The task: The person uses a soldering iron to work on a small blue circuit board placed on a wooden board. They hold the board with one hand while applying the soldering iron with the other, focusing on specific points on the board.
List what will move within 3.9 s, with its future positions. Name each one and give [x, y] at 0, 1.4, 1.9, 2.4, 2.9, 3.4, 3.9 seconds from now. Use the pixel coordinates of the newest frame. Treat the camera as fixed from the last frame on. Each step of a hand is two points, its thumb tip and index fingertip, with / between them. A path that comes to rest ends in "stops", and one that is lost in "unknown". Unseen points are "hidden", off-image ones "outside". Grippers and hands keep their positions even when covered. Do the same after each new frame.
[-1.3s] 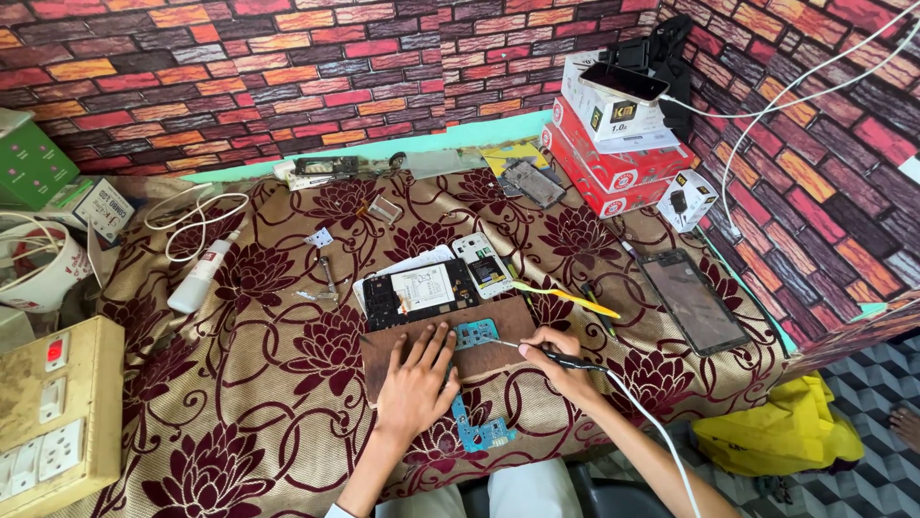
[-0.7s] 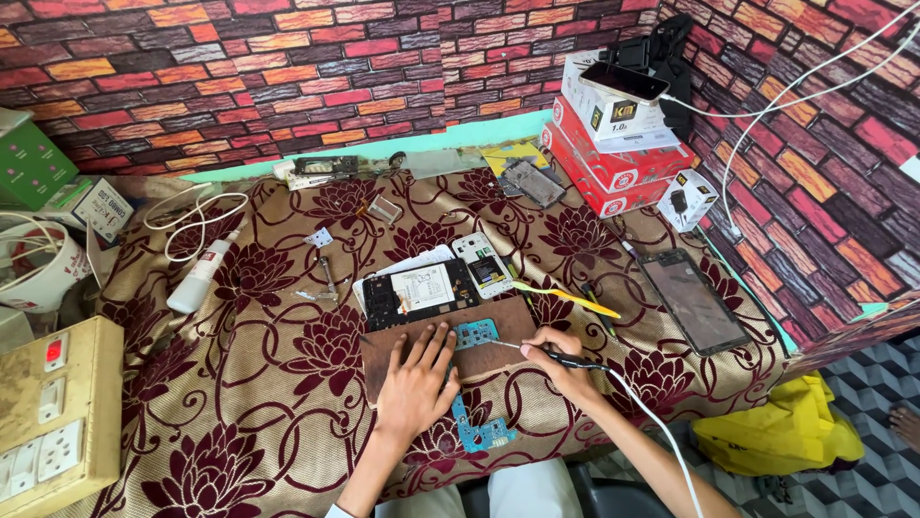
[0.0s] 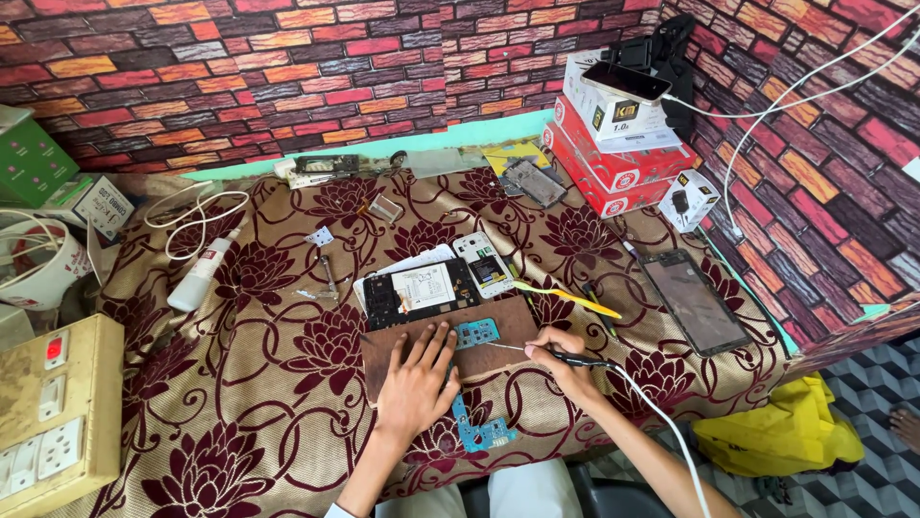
right hand: [530, 348]/[532, 354] [517, 355]/[517, 354] stops

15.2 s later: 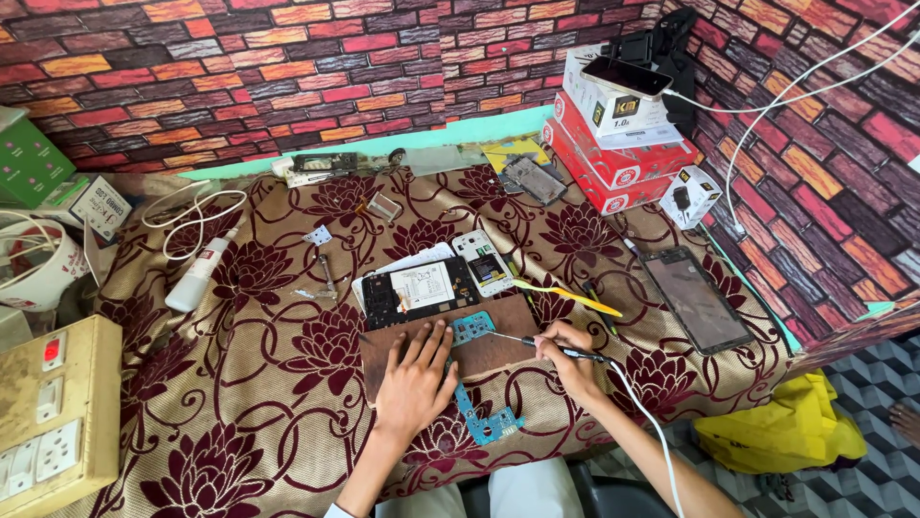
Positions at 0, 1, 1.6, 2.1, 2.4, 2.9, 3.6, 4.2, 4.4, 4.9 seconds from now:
black soldering iron with white cord: [566, 350] [560, 362] [564, 356] [549, 378] [550, 374] [561, 366] [544, 378] [538, 380] [553, 369] [564, 357]
right hand: [539, 342]/[539, 349] [531, 349]/[534, 355] [537, 349]/[542, 358] [528, 360]/[533, 369] [528, 355]/[535, 362] [537, 353]/[543, 361] [527, 364]/[532, 371] [523, 364]/[527, 370] [530, 353]/[535, 359] [538, 347]/[540, 355]

